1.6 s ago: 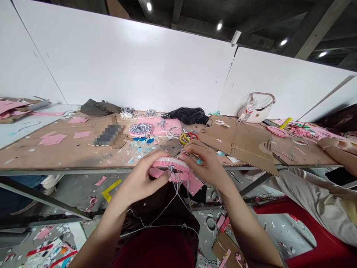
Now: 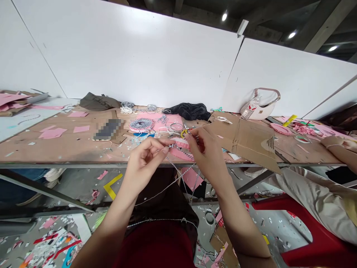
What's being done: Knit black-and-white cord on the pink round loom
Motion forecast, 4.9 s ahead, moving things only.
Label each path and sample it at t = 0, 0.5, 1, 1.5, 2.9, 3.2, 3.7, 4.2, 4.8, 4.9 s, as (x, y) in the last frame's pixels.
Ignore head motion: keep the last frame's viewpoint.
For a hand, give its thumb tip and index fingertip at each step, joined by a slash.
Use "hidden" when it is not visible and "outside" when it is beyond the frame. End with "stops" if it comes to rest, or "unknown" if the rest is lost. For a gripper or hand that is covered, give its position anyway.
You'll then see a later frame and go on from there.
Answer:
pink round loom: (178, 148) (180, 147) (180, 147) (179, 145) (186, 167) (187, 167) (184, 166) (176, 154) (168, 142) (168, 141)
black-and-white cord: (176, 148) (177, 150) (176, 151) (176, 151) (178, 155) (177, 155) (175, 153) (171, 143) (166, 134) (166, 133)
left hand: (169, 149)/(165, 154) (172, 152)/(170, 145) (173, 151)/(173, 147) (176, 153)/(177, 148) (171, 154)/(177, 153) (171, 154)/(176, 156) (168, 154)/(172, 152) (166, 144)/(170, 143) (165, 136)/(165, 133) (164, 136)/(166, 133)
right hand: (188, 137)/(187, 142) (188, 134)/(187, 140) (188, 133)/(186, 139) (189, 133)/(187, 138) (182, 150)/(179, 153) (181, 151)/(179, 152) (179, 148)/(177, 150) (176, 138)/(174, 140) (169, 130)/(168, 133) (170, 130)/(168, 133)

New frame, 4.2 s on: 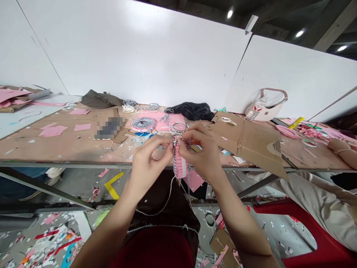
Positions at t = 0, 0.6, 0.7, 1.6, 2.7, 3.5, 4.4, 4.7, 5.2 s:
pink round loom: (180, 159) (171, 144) (171, 143) (173, 141) (174, 143) stops
black-and-white cord: (175, 147) (169, 135) (169, 135) (170, 132) (171, 130) (173, 133) stops
left hand: (170, 147)/(174, 147) (167, 138)/(168, 134) (167, 137)/(168, 135) (167, 136)/(171, 132) (167, 133)/(169, 133) (164, 135)/(167, 134) (173, 135)/(173, 129) (171, 135)/(174, 130) (171, 134)/(176, 131)
right hand: (180, 142)/(178, 144) (172, 132)/(171, 135) (173, 131)/(171, 134) (173, 130)/(172, 132) (172, 133)/(171, 132) (179, 132)/(179, 131) (177, 130)/(179, 132) (181, 128)/(180, 123) (179, 132)/(176, 131)

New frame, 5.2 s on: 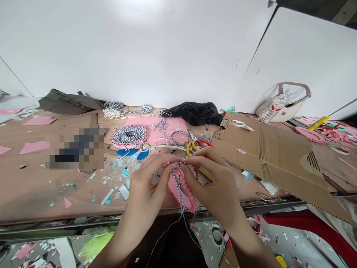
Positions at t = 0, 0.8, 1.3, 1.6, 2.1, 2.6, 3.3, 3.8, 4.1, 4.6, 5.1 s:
pink round loom: (184, 188) (186, 190) (187, 191) (186, 194) (185, 196) (185, 193) (184, 193) (185, 193) (184, 193) (183, 187) (185, 195)
black-and-white cord: (180, 166) (180, 167) (181, 167) (180, 167) (178, 168) (177, 167) (177, 165) (177, 165) (177, 164) (172, 164) (177, 169)
left hand: (171, 166)/(180, 162) (172, 166)/(180, 165) (170, 168)/(180, 165) (168, 173)/(180, 168) (169, 171)/(179, 169) (169, 168)/(178, 167) (168, 163)/(176, 164) (172, 164)/(177, 162) (171, 162)/(175, 162) (163, 159)/(168, 161) (169, 163)/(176, 169)
right hand: (186, 166)/(181, 166) (187, 164)/(182, 168) (188, 165)/(185, 170) (188, 165)/(183, 172) (188, 166)/(181, 177) (182, 164)/(178, 170) (182, 162)/(179, 167) (181, 164)/(178, 167) (181, 164)/(179, 168) (180, 160)/(177, 161) (179, 165)/(184, 167)

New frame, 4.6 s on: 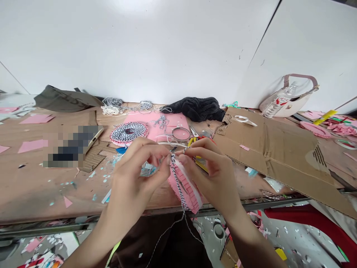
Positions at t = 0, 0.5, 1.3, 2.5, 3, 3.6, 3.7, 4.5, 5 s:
pink round loom: (185, 187) (187, 195) (188, 196) (186, 198) (166, 189) (166, 199) (166, 199) (167, 200) (164, 202)
black-and-white cord: (173, 162) (179, 167) (180, 167) (177, 165) (170, 163) (174, 162) stops
left hand: (163, 158)/(169, 159) (170, 162)/(178, 167) (169, 165)/(175, 169) (165, 169)/(170, 178) (157, 155)/(160, 160) (169, 159)/(173, 162) (169, 159)/(173, 161) (170, 163)/(176, 165) (169, 163)/(176, 170)
right hand: (181, 158)/(179, 159) (180, 163)/(186, 166) (191, 162)/(183, 173) (180, 163)/(180, 174) (177, 163)/(176, 171) (176, 160)/(178, 168) (176, 163)/(177, 170) (185, 155)/(180, 168) (176, 159)/(178, 169)

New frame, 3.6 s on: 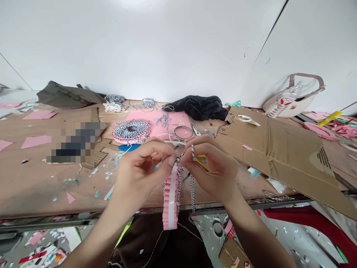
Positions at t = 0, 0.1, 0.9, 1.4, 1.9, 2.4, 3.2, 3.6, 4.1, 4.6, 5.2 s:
pink round loom: (171, 197) (171, 198) (172, 199) (169, 201) (176, 192) (172, 199) (172, 199) (174, 196) (183, 188) (182, 188) (185, 183)
black-and-white cord: (178, 161) (178, 161) (181, 162) (179, 161) (178, 159) (177, 161) (178, 161) (179, 158) (180, 149) (181, 149) (183, 153)
left hand: (173, 158)/(178, 161) (173, 157)/(178, 160) (174, 161)/(181, 163) (174, 162)/(181, 169) (164, 149)/(167, 150) (172, 158)/(177, 163) (172, 158)/(176, 165) (174, 153)/(176, 159) (180, 150)/(182, 150) (179, 147)/(178, 149) (178, 152)/(175, 158)
right hand: (181, 158)/(184, 167) (180, 161)/(182, 169) (190, 154)/(185, 166) (180, 157)/(183, 167) (181, 156)/(182, 164) (184, 155)/(182, 165) (179, 159)/(181, 166) (188, 155)/(179, 165) (180, 145)/(184, 145) (176, 154)/(178, 156) (189, 146)/(192, 150)

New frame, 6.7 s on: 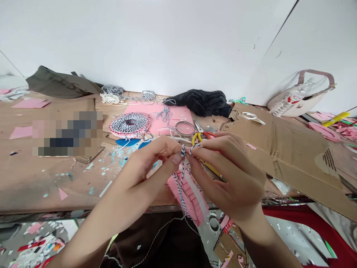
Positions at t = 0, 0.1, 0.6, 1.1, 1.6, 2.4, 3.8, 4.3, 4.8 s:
pink round loom: (188, 194) (187, 193) (187, 194) (190, 199) (189, 194) (188, 189) (186, 188) (188, 186) (186, 182)
black-and-white cord: (184, 153) (185, 153) (186, 153) (186, 153) (188, 153) (191, 155) (184, 152) (183, 148) (181, 145)
left hand: (182, 153)/(182, 167) (182, 155)/(184, 165) (180, 159)/(184, 164) (174, 161)/(182, 172) (182, 158)/(188, 163) (176, 159)/(178, 167) (174, 150)/(179, 150) (180, 153)/(182, 138) (173, 150)/(173, 134)
right hand: (195, 154)/(188, 161) (196, 152)/(190, 159) (193, 153)/(191, 163) (194, 155)/(191, 166) (197, 152)/(197, 162) (203, 150)/(199, 161) (195, 152)/(194, 157) (185, 149)/(186, 148) (188, 149)/(191, 151)

